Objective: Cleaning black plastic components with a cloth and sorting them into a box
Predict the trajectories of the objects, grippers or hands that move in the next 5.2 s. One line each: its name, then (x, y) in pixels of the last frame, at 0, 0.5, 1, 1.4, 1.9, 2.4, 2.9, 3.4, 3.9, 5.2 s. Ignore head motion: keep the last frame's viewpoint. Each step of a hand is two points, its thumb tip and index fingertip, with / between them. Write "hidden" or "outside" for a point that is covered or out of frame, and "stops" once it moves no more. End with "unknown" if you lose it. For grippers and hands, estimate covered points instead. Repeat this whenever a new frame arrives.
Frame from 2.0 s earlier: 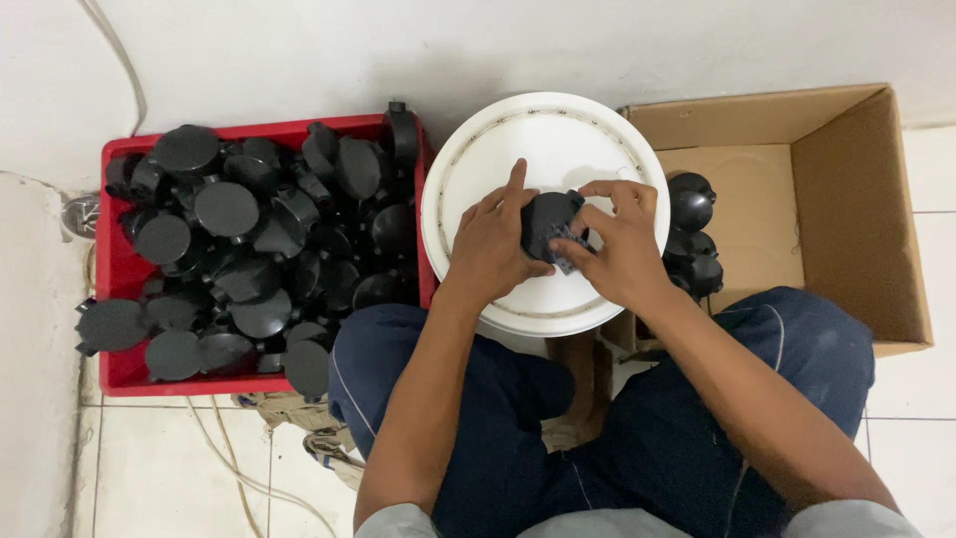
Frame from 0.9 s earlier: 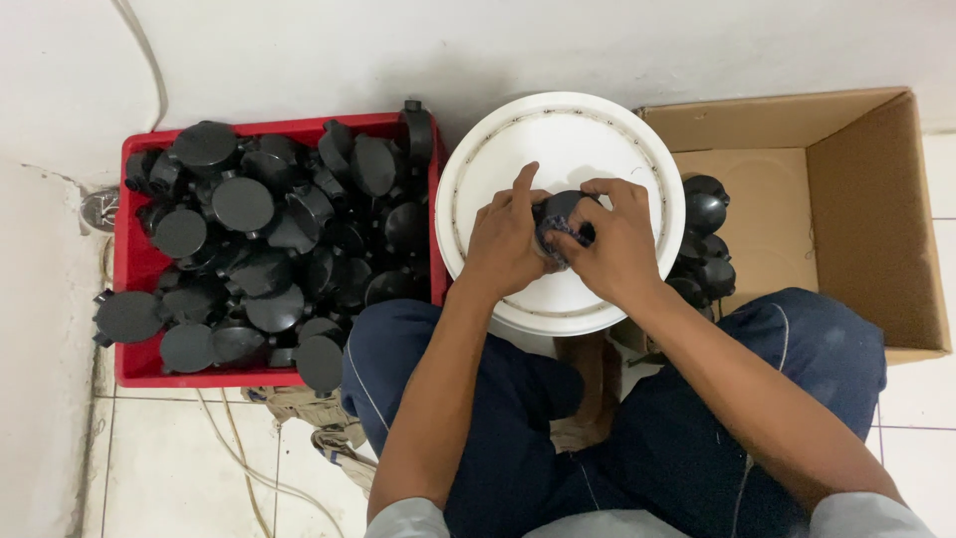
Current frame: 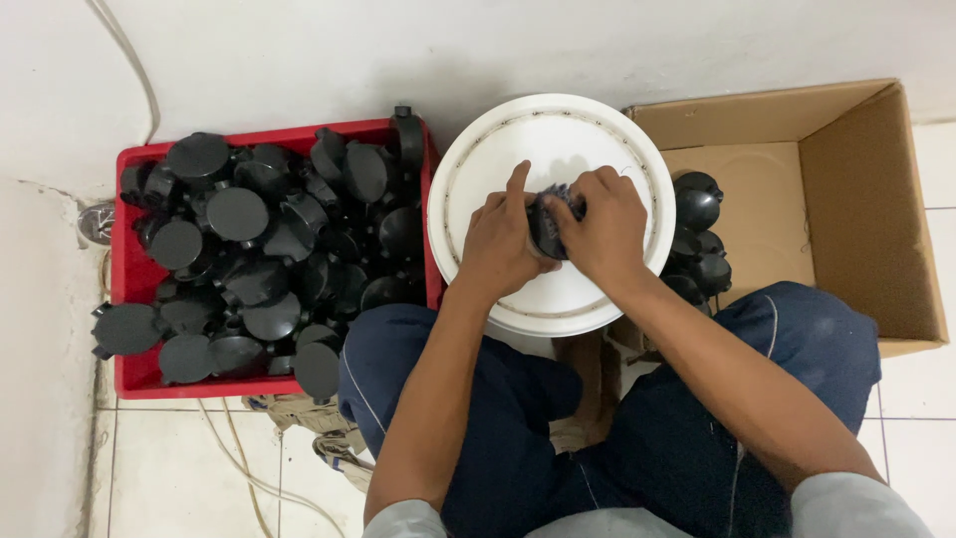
round black plastic component: (551, 223) (557, 222) (566, 219) (562, 221) (554, 220) (560, 219) stops
small blue patterned cloth: (554, 199) (549, 223) (577, 247) (582, 200) (558, 198) (548, 229) (588, 228) (586, 196) (620, 194) (604, 197)
left hand: (552, 270)/(526, 166) (553, 268)/(529, 169) (553, 265)/(536, 176) (552, 264)/(537, 184) (554, 262)/(541, 188) (551, 257)/(534, 176) (555, 263)/(533, 170) (554, 263)/(537, 175) (574, 247)/(552, 190) (568, 235)/(564, 194)
right hand: (552, 204)/(580, 210) (546, 218)/(577, 222) (567, 238)/(600, 245) (579, 198)/(608, 209) (557, 201)/(587, 207) (548, 223)/(578, 226) (579, 226)/(609, 237) (588, 191)/(614, 202) (620, 187)/(642, 200) (595, 190)/(623, 201)

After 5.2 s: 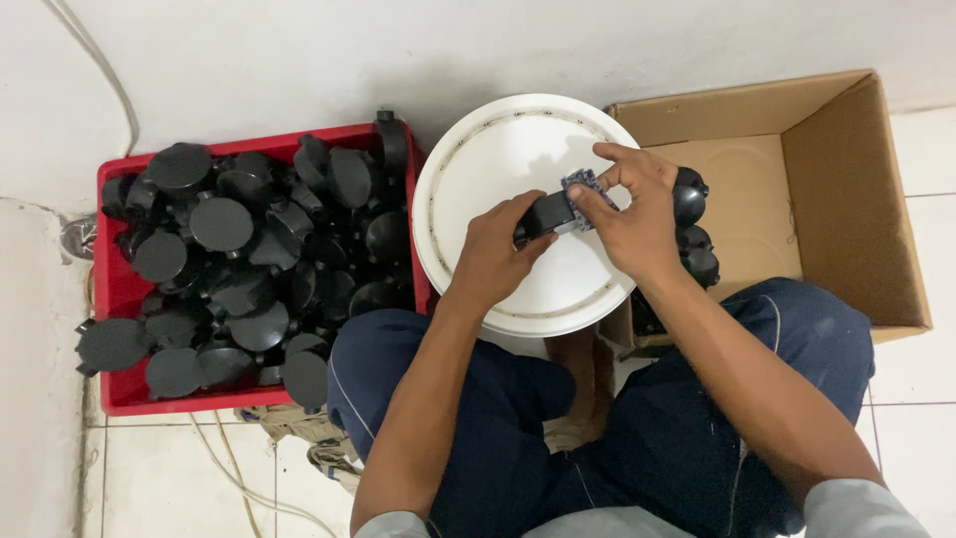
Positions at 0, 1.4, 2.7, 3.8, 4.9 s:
small blue patterned cloth: (584, 196) (594, 202) (590, 195) (606, 207) (597, 222)
right hand: (574, 190)/(602, 200) (596, 189)/(600, 196) (593, 186)/(600, 197) (605, 195)/(613, 202) (584, 221)/(586, 218)

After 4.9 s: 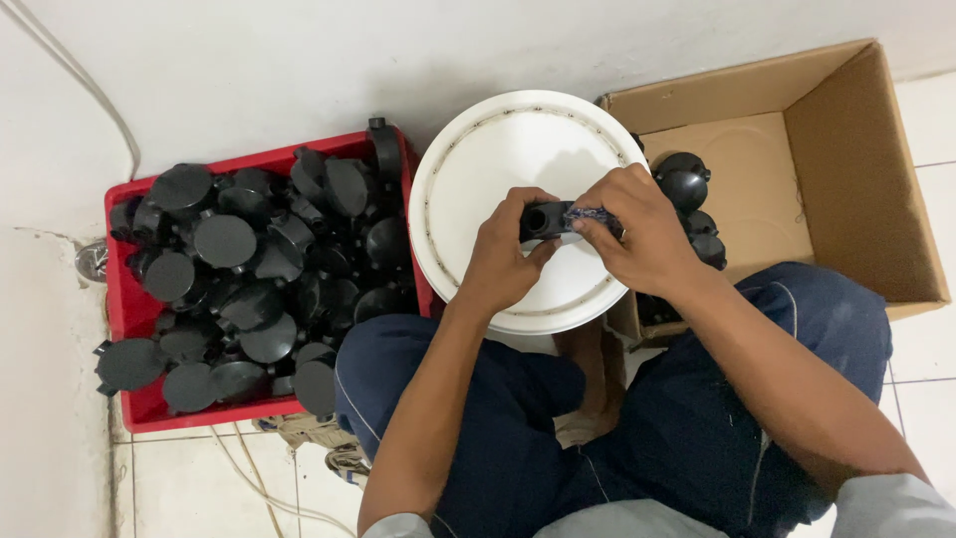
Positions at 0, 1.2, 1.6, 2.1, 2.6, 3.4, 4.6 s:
round black plastic component: (548, 220) (528, 214) (533, 216) (533, 216) (533, 216) (533, 216) (549, 226)
small blue patterned cloth: (590, 218) (590, 209) (572, 234) (561, 238) (567, 227) (566, 224) (545, 235)
left hand: (556, 246)/(551, 202) (525, 214)/(501, 180) (553, 223)/(555, 219) (548, 220)/(548, 219) (559, 232)/(552, 210) (555, 222)/(524, 187) (541, 268)/(511, 171)
right hand: (577, 218)/(579, 214) (603, 210)/(611, 193) (574, 230)/(569, 221) (566, 240)/(570, 240) (574, 235)/(578, 218) (582, 221)/(581, 212) (552, 266)/(536, 262)

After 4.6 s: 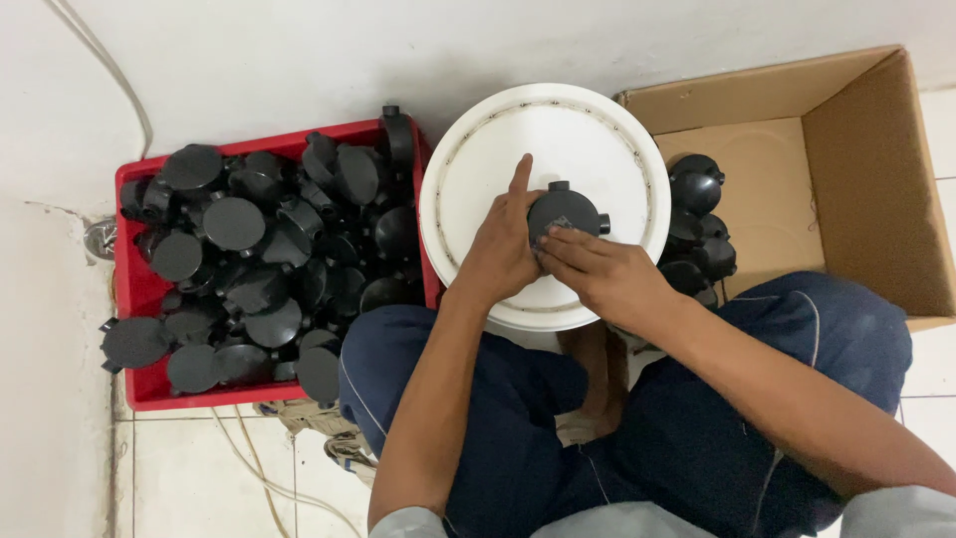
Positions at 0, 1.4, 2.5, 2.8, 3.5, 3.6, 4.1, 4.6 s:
round black plastic component: (562, 221) (563, 224) (578, 208) (582, 218) (562, 217) (562, 217) (586, 223) (584, 229)
small blue patterned cloth: (556, 230) (583, 220) (623, 189) (627, 202) (617, 228) (617, 241) (644, 190) (606, 213)
left hand: (550, 263)/(523, 163) (557, 270)/(538, 159) (589, 253)/(558, 166) (585, 265)/(581, 171) (564, 250)/(575, 190) (562, 242)/(578, 193) (574, 262)/(578, 183) (566, 274)/(578, 188)
right hand: (561, 262)/(545, 257) (595, 239)/(572, 228) (624, 209)/(628, 178) (619, 208)/(617, 186) (612, 238)/(596, 234) (611, 237)/(595, 235) (651, 192)/(631, 171) (615, 217)/(587, 212)

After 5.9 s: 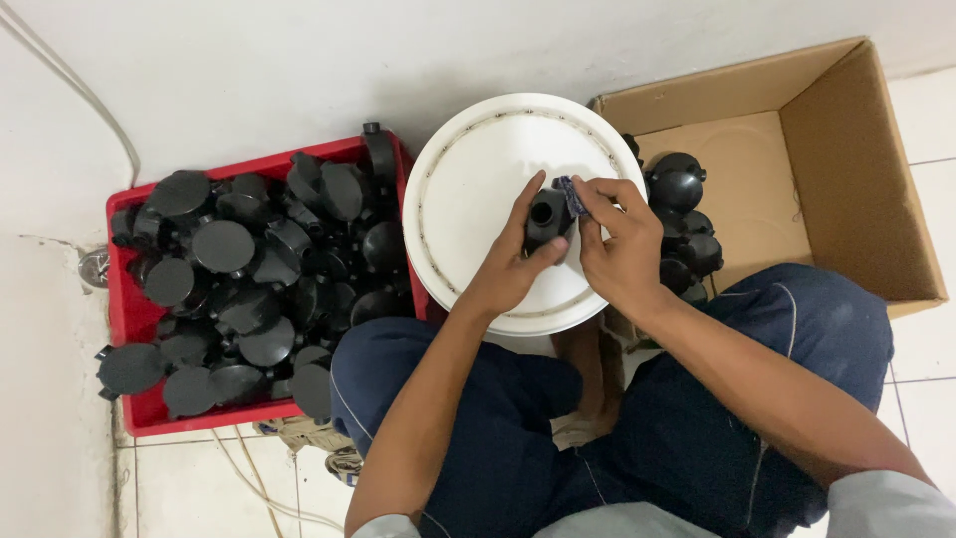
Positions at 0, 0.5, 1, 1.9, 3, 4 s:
round black plastic component: (548, 218) (524, 208) (554, 227) (538, 214) (559, 233) (556, 218)
small blue patterned cloth: (574, 199) (529, 264) (573, 194) (608, 183) (622, 220) (595, 202)
left hand: (557, 236)/(540, 170) (493, 197)/(501, 163) (542, 223)/(538, 182) (549, 245)/(535, 192) (560, 254)/(560, 210) (564, 247)/(537, 206)
right hand: (590, 210)/(570, 184) (543, 274)/(525, 270) (599, 199)/(580, 183) (599, 193)/(601, 169) (624, 213)/(599, 218) (622, 208)/(595, 192)

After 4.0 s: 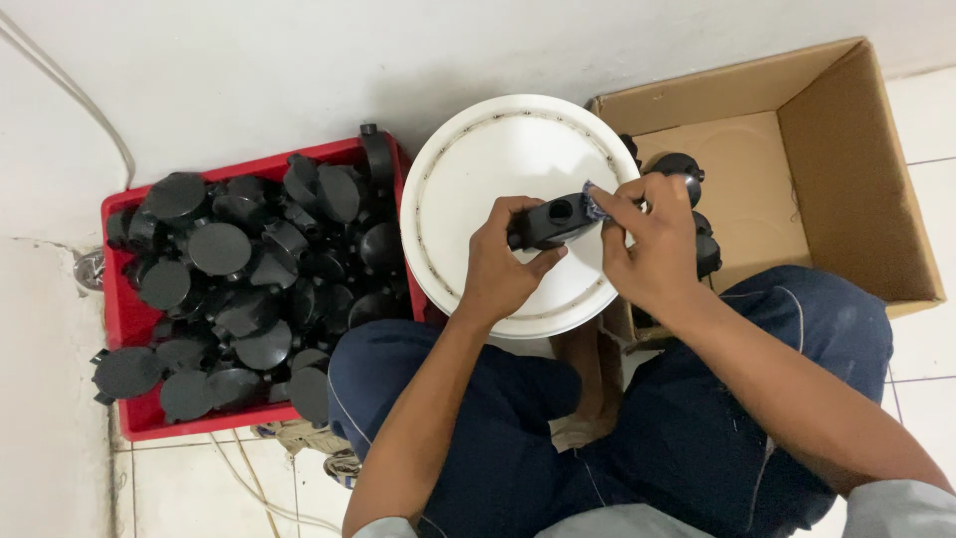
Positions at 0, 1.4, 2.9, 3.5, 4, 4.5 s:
round black plastic component: (554, 220) (543, 214) (542, 224) (532, 199) (744, 255) (661, 276)
small blue patterned cloth: (593, 203) (626, 206) (555, 262) (568, 252) stops
left hand: (562, 249)/(535, 207) (534, 236)/(544, 197) (545, 273)/(505, 168) (520, 203)/(524, 180) (723, 236)/(711, 229) (656, 286)/(640, 291)
right hand: (620, 209)/(593, 194) (625, 203)/(622, 193) (584, 275)/(562, 268) (597, 264)/(602, 223) (755, 265)/(769, 233) (680, 274)/(689, 253)

